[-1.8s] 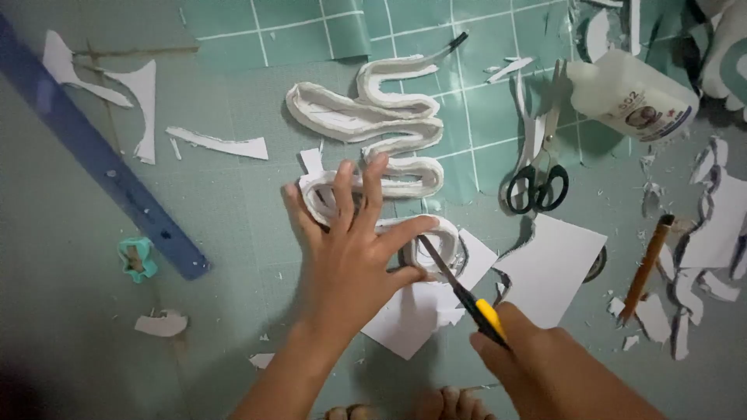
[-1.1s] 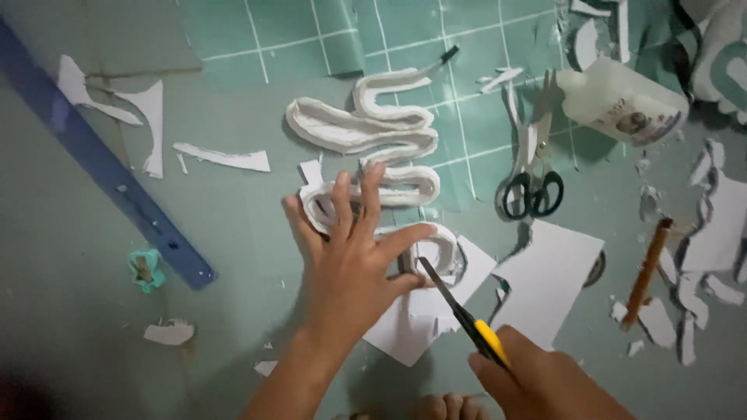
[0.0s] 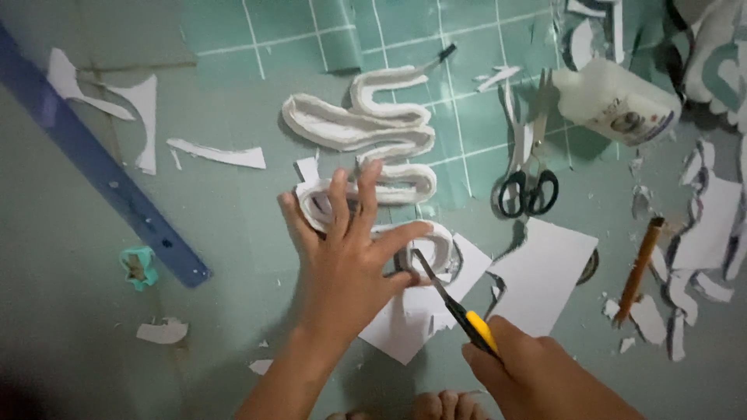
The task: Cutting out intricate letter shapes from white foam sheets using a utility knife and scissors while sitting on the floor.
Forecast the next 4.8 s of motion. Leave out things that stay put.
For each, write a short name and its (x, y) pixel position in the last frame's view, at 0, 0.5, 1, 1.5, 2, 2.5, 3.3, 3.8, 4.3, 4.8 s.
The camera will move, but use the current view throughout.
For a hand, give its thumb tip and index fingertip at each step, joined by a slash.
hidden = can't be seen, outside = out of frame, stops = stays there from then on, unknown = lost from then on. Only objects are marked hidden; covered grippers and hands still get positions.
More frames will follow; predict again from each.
yellow and black utility knife: (467, 321) (482, 308) (470, 312) (477, 325) (478, 312) (478, 329) (504, 301) (502, 297) (491, 309) (482, 315)
short white foam offcut: (307, 170) (313, 166) (311, 167) (313, 174) (315, 174) (314, 173) (294, 188) stops
left hand: (418, 283)/(426, 226) (422, 281)/(428, 218) (420, 280)/(426, 222) (427, 285)/(427, 226) (424, 284)/(431, 226) (423, 281)/(429, 225) (434, 278)/(425, 219) (436, 278)/(426, 220) (433, 276)/(425, 221) (429, 276)/(424, 221)
right hand: (472, 360)/(477, 368) (488, 348)/(493, 362) (473, 346)/(480, 355) (487, 359)/(496, 372) (485, 348)/(492, 360) (485, 361)/(498, 376) (511, 326)/(518, 345) (505, 314)/(522, 340) (496, 327)/(509, 373) (495, 321)/(492, 368)

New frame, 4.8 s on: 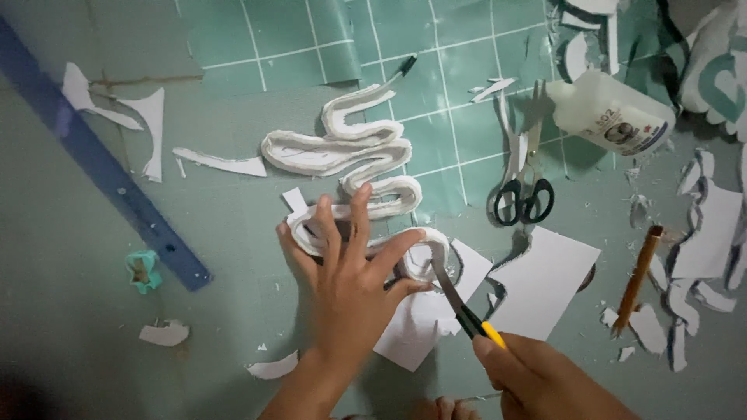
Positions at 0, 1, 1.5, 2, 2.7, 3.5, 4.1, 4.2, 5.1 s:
yellow and black utility knife: (476, 327) (491, 326) (496, 315) (496, 312) (478, 319) (487, 316) (473, 317) stops
short white foam offcut: (295, 201) (297, 209) (295, 221) (294, 219) stops
left hand: (425, 288)/(421, 236) (429, 283)/(419, 229) (430, 279)/(417, 230) (426, 278)/(413, 232) (425, 277)/(412, 231) stops
right hand: (489, 333)/(485, 379) (504, 342)/(506, 378) (497, 319)/(494, 342) (495, 324)/(498, 347) (487, 326)/(489, 374) (472, 318)/(476, 371) (471, 334)/(478, 386) (473, 331)/(479, 384) (480, 341)/(488, 394)

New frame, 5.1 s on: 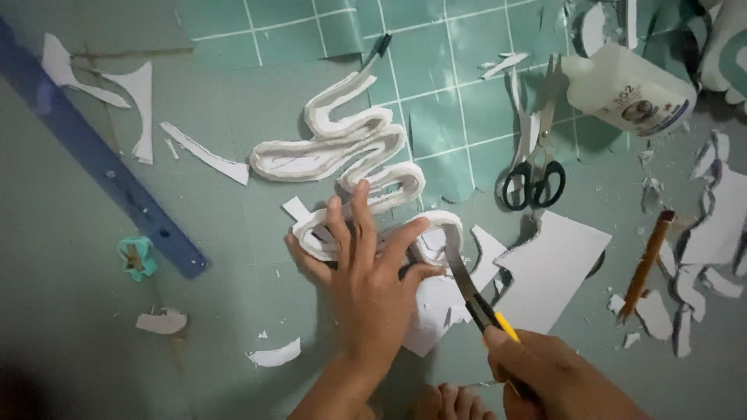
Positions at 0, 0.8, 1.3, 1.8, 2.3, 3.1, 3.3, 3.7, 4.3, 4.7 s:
yellow and black utility knife: (488, 320) (501, 310) (508, 331) (489, 308) (476, 301) (504, 279) (505, 289) (503, 293) (495, 301) (500, 287)
short white foam offcut: (296, 210) (288, 208) (303, 179) (302, 177) (300, 176) (304, 167) (310, 161) (307, 158) (304, 168) (297, 172)
left hand: (436, 270)/(425, 224) (429, 268)/(417, 221) (409, 296)/(412, 245) (397, 299)/(407, 254) (398, 297)/(408, 251) (385, 307)/(401, 255) (378, 309)/(382, 255) (373, 309)/(378, 259) (392, 306)/(382, 216) (385, 280)/(374, 199)
right hand: (496, 342)/(506, 398) (523, 316)/(515, 357) (519, 333)/(528, 368) (504, 317)/(519, 337) (499, 332)/(535, 319) (520, 296)/(556, 294) (529, 311)/(553, 295) (516, 306)/(547, 317) (511, 323)/(534, 316) (512, 306)/(538, 311)

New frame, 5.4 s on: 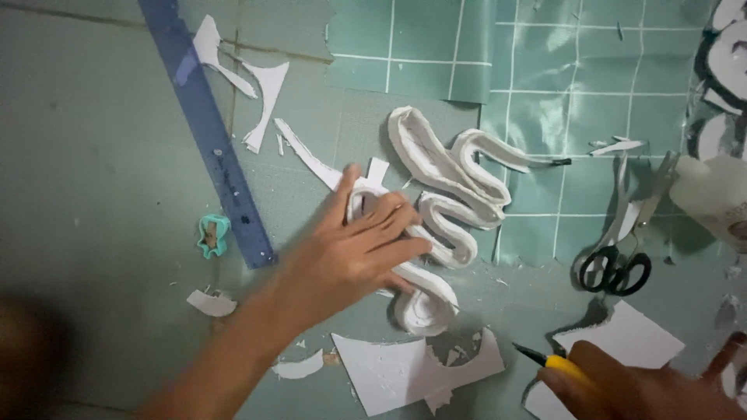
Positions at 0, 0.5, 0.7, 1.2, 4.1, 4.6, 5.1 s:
yellow and black utility knife: (544, 360) (529, 359) (528, 359) (491, 288) hidden hidden hidden
white cursive foam lettering: (434, 212) (442, 203) (441, 203) (442, 229) (546, 290) hidden hidden
short white foam offcut: (377, 173) (386, 167) (389, 173) (383, 202) (507, 281) (480, 299) (337, 196)
left hand: (405, 282)/(422, 241) (393, 303)/(444, 242) (388, 320)/(437, 248) (376, 302)/(343, 230) (491, 303)/(498, 265) (432, 259)/(459, 251) (316, 182)/(314, 156)
right hand: (553, 382)/(581, 386) (539, 384)/(556, 389) (535, 376)/(552, 390) (457, 318)/(475, 272) unknown

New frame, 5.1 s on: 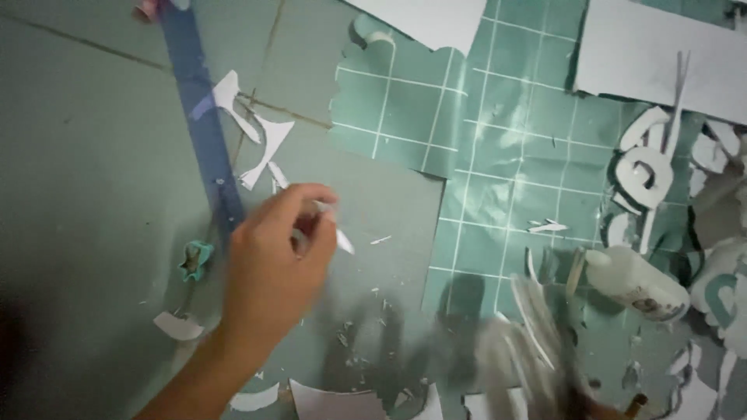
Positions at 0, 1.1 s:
short white foam offcut: (337, 233) (310, 227)
left hand: (332, 225)/(335, 202) (421, 379)/(418, 329)

